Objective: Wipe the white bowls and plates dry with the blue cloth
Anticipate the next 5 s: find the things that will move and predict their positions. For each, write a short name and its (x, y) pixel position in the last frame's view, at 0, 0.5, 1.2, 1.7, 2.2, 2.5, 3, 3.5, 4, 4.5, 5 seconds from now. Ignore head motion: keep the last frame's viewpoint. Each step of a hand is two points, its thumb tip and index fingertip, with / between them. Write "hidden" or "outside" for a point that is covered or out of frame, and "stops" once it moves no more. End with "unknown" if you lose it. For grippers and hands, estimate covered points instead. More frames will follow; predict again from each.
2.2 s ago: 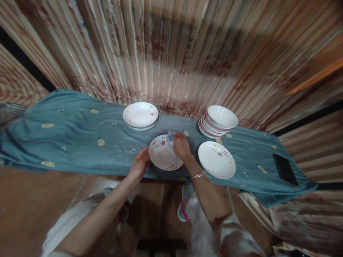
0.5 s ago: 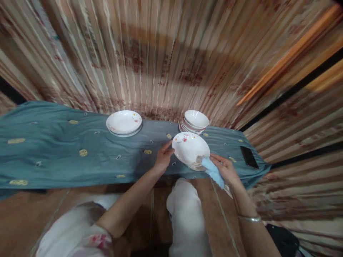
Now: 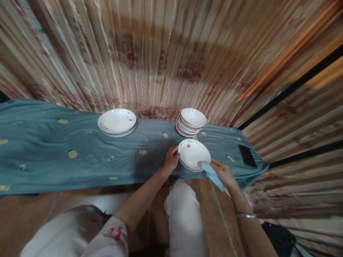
white floral plate: (117, 121) (117, 121) (117, 121) (117, 121) (116, 122) (115, 122) (127, 124) (141, 150) stops
light blue cloth: (212, 174) (210, 175) (192, 169) (141, 148) (136, 136) (137, 136) (144, 148) (153, 173) (164, 149) (148, 151) (147, 152)
left hand: (179, 155)/(181, 147) (178, 155)/(180, 147) (160, 152)/(155, 143) (113, 138)/(103, 133) (113, 134)/(102, 127) (111, 133)/(101, 127) (116, 136)/(109, 125) (127, 155)/(126, 150) (130, 157)/(129, 151) stops
right hand: (208, 162)/(206, 161) (208, 164)/(206, 162) (194, 158)/(190, 154) (141, 139)/(136, 138) (133, 126)/(134, 125) (134, 126)/(133, 123) (147, 135)/(147, 132) (157, 159)/(156, 156) (164, 149)/(169, 141) (157, 149)/(149, 141) (146, 144)/(146, 145)

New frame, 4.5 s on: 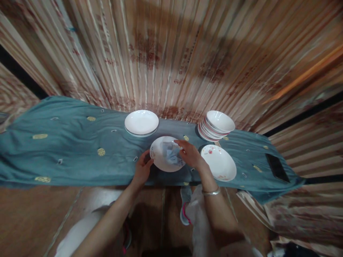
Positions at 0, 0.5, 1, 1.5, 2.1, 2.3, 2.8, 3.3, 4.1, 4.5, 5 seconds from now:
light blue cloth: (171, 153) (172, 154) (169, 154) (178, 149) (161, 154) (162, 155) (156, 150) (157, 141) (173, 139) (177, 143) (181, 151)
right hand: (180, 152)/(173, 142) (172, 147)/(171, 147) (178, 144)/(175, 143) (188, 144)/(183, 140) (167, 157)/(159, 150) (166, 160)/(157, 154) (158, 161)/(149, 150) (155, 153)/(153, 141) (174, 148)/(170, 139) (180, 151)/(175, 142) (183, 157)/(178, 155)

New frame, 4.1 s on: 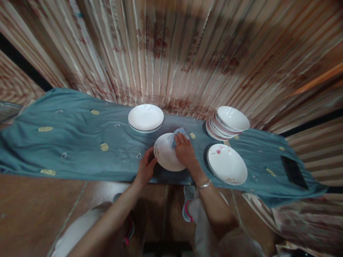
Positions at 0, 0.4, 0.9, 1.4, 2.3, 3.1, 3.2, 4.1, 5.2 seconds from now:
light blue cloth: (178, 136) (183, 141) (186, 149) (190, 159) (169, 174) (155, 155) (155, 154) (169, 144) (176, 156)
left hand: (159, 157)/(157, 148) (159, 157)/(157, 148) (159, 157)/(157, 148) (159, 157)/(157, 148) (155, 151)/(156, 148) (153, 151)/(157, 148) (153, 151)/(156, 148) stops
right hand: (179, 146)/(175, 135) (185, 149)/(180, 139) (188, 156)/(183, 152) (193, 162)/(185, 159) (170, 171)/(166, 173) (155, 154)/(154, 158) (156, 152)/(154, 155) (174, 147)/(168, 141) (182, 159)/(175, 156)

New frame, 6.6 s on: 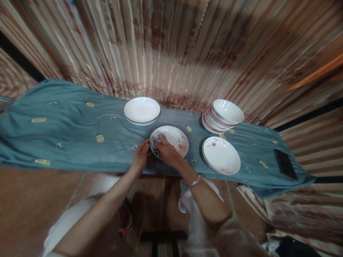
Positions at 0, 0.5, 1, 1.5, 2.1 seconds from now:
light blue cloth: (155, 146) (156, 140) (155, 138) (163, 130) (175, 132)
right hand: (160, 150)/(152, 143) (158, 148)/(151, 136) (155, 147)/(147, 136) (162, 138)/(156, 128) (174, 137)/(172, 129)

